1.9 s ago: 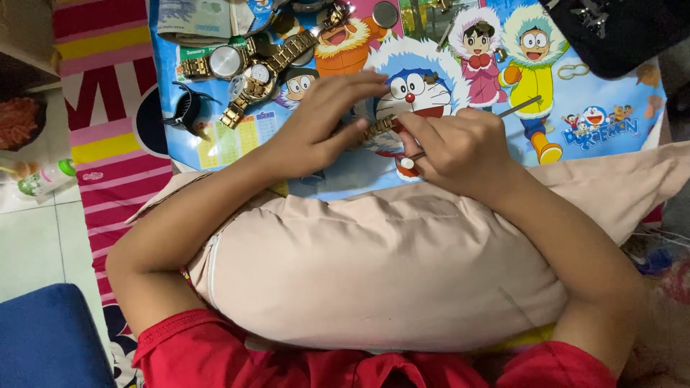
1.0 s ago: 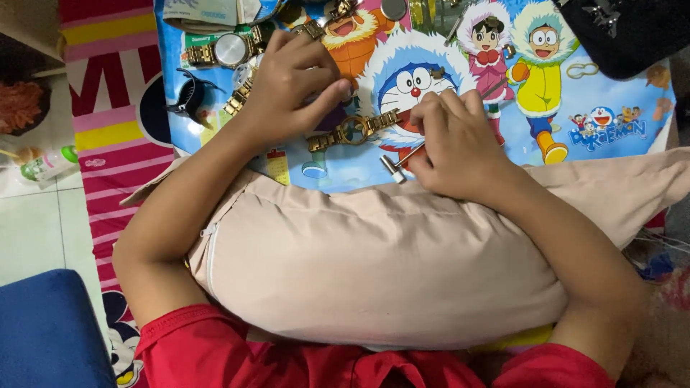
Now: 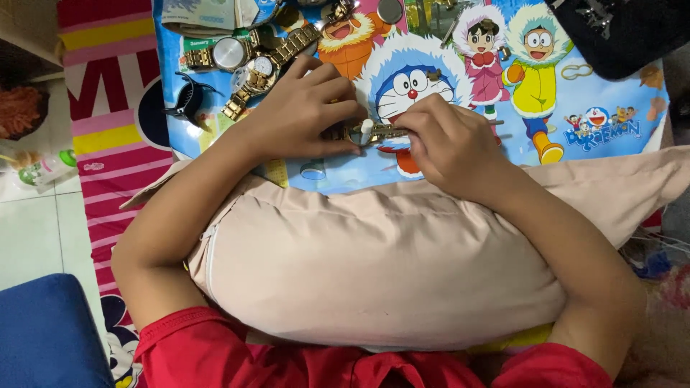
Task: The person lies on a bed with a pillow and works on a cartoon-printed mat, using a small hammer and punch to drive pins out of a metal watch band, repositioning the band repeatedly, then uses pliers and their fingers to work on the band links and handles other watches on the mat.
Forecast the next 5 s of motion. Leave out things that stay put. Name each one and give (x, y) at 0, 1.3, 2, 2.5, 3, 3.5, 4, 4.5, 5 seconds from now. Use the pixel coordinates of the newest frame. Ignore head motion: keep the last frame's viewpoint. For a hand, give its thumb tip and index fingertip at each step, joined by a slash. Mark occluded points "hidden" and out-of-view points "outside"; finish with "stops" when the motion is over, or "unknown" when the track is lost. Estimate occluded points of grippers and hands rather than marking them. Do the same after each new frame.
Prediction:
gold watch band with empty case: (356, 134) (361, 135) (361, 135) (361, 135) (361, 135) (374, 119) (433, 42) stops
small metal hammer: (431, 128) (432, 133) (435, 133) (436, 134) (448, 111) (454, 116) (451, 120) (458, 129) (457, 132)
gold watch with gold dial: (259, 71) hidden hidden (263, 21) (257, 51) (251, 81) stops
round silver watch case back: hidden hidden (294, 44) (294, 44) (294, 44) (294, 44) (294, 44) (319, 76) (344, 108)
left hand: (361, 151)/(357, 117) (307, 36)/outside (265, 13)/(265, 19) (255, 2)/(254, 7) (289, 9)/outside (368, 142)/(357, 129) (369, 147)/(383, 110) (306, 58)/(295, 25) (368, 152)/(365, 146)
right hand: (416, 131)/(402, 122) (411, 130)/(398, 120) (412, 130)/(399, 118) (411, 130)/(402, 122) (438, 104)/(429, 89) (438, 104)/(436, 88) (432, 116)/(426, 103) (424, 112)/(431, 104) (419, 116)/(422, 106)

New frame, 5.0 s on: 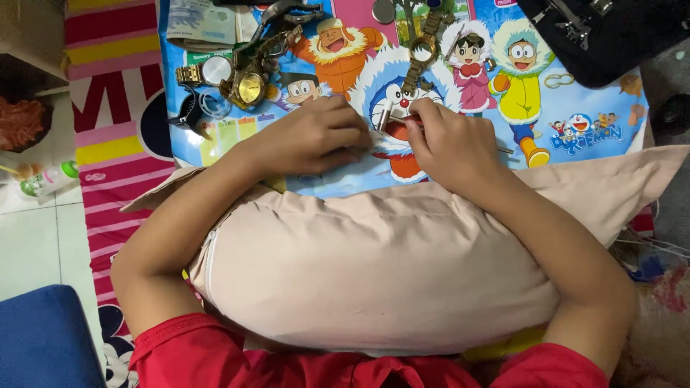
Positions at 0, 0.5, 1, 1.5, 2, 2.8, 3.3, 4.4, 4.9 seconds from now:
gold watch band with empty case: (423, 52) (423, 52) (423, 52) (423, 52) (423, 52) (423, 52) (423, 52) (392, 67) (370, 86)
small metal hammer: (447, 135) (441, 131) (426, 140) (427, 139) (431, 131) (427, 136) (422, 88) stops
round silver watch case back: (338, 109) (363, 140) (362, 141) (362, 138) (368, 131) (313, 47) stops
left hand: (363, 154)/(360, 149) (370, 134)/(376, 115) (356, 161)/(357, 127) (356, 152)/(359, 124) (354, 150)/(363, 142) (368, 152)/(383, 122) (349, 175)/(379, 170) (401, 142)/(394, 123) (346, 103)/(351, 80)
right hand: (412, 120)/(415, 111) (411, 125)/(413, 114) (412, 140)/(395, 130) (413, 138)/(397, 127) (419, 130)/(399, 122) (405, 134)/(398, 122) (425, 112)/(418, 76) (406, 119)/(386, 81) (453, 45)/(439, 20)

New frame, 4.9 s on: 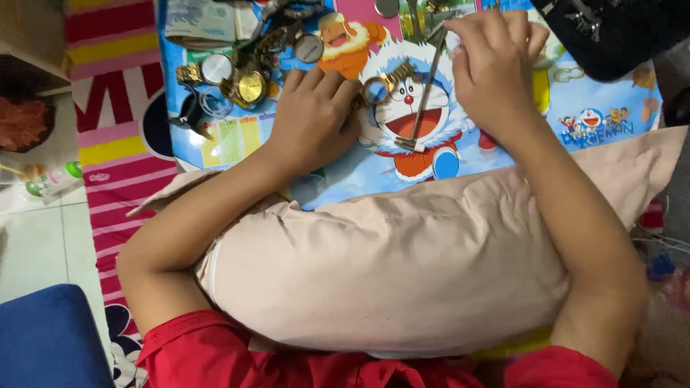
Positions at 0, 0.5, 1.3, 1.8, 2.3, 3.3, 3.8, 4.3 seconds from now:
gold watch band with empty case: (375, 91) (371, 105) (372, 126) (373, 140) (352, 152) (345, 146) stops
small metal hammer: (425, 89) (425, 89) (442, 85) (455, 70) stops
small thin metal pliers: hidden hidden (400, 122) (413, 132) (400, 130) (386, 136) (385, 141) (383, 145)
left hand: (351, 108)/(357, 85) (356, 109)/(353, 95) (371, 122)/(366, 101) (366, 134)/(370, 145) (370, 124)/(379, 148) (360, 117)/(371, 131) (365, 119)/(371, 139) (365, 116)/(367, 142)
right hand: (460, 48)/(446, 24) (438, 35)/(428, 33) (414, 107)/(394, 109) (415, 112)/(400, 116) (413, 130)/(410, 130) (402, 143)/(398, 144) (396, 167)/(391, 169) (393, 171)/(385, 170)

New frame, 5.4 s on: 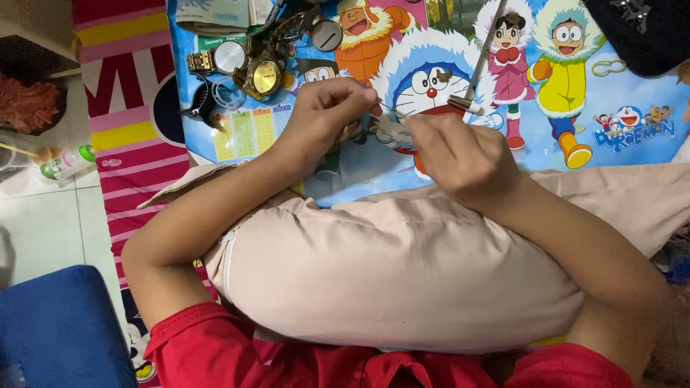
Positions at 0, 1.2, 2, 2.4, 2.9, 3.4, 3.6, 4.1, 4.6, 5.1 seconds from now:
gold watch band with empty case: (354, 129) (370, 161) (356, 133) (367, 138) (375, 134) (377, 129) (373, 135) (369, 138) stops
small thin metal pliers: (397, 114) hidden hidden hidden hidden hidden hidden (401, 137) stops
left hand: (371, 95)/(378, 114) (400, 154)/(374, 167) (389, 128)/(377, 144) (364, 110)/(388, 121) (361, 102)/(387, 98) (374, 110)/(394, 103) (373, 114)/(395, 117) (377, 120)/(386, 137) stops
right hand: (421, 116)/(416, 118) (398, 142)/(394, 147) (402, 134)/(399, 146) (407, 133)/(408, 147) (422, 121)/(420, 141) (394, 148)/(416, 147) (403, 140)/(421, 168) (403, 140)/(423, 169) (405, 131)/(421, 167) (396, 138)/(420, 170)

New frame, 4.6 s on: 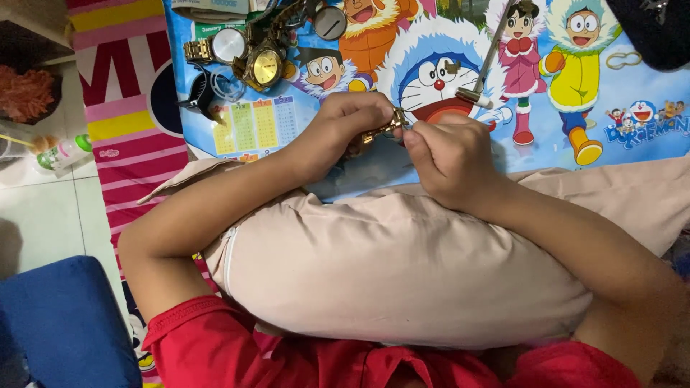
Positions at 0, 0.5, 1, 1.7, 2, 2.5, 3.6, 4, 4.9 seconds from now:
gold watch band with empty case: (373, 134) (374, 133) (377, 132) (375, 131) (364, 124) (362, 118) (362, 121) (364, 124) (363, 144)
left hand: (381, 114)/(393, 128) (384, 110)/(394, 128) (387, 108)/(397, 127) (385, 103)/(396, 121) (370, 84)/(394, 98) (366, 74)/(390, 90) (368, 74)/(388, 95) (370, 77)/(390, 97) (394, 113)/(401, 124)
right hand: (411, 126)/(427, 163) (402, 133)/(427, 166) (395, 135)/(421, 164) (388, 148)/(409, 171) (394, 143)/(410, 162) (386, 154)/(405, 170) (371, 173)/(397, 179) (374, 168)/(399, 177) (417, 144)/(429, 158)

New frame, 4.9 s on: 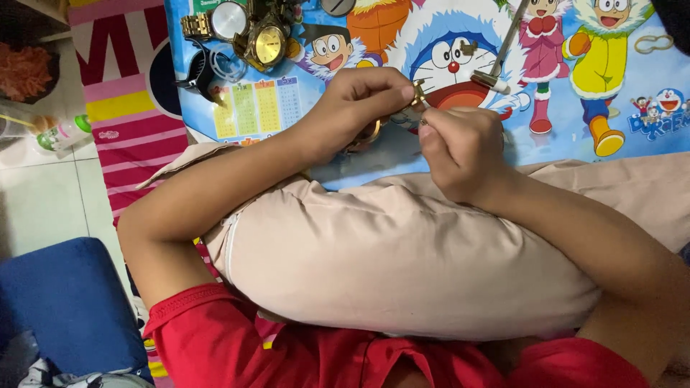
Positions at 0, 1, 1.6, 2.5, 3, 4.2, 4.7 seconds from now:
gold watch band with empty case: (369, 129) (375, 131) (375, 140) (382, 132) (389, 134) (387, 143) (387, 137)
small thin metal pliers: (426, 106) (420, 113) (415, 126) hidden hidden (465, 121) (462, 110)
left hand: (403, 97)/(410, 109) (405, 101)/(405, 117) (406, 110)/(398, 129) (414, 125)/(396, 142) (417, 136)/(400, 146) (407, 112)/(402, 140) (400, 95)/(392, 127)
right hand: (426, 131)/(438, 146) (422, 130)/(422, 137) (415, 133)/(428, 143) (428, 140)/(431, 166) (422, 150)/(435, 152) (416, 116)/(458, 139) (410, 109)/(455, 131)

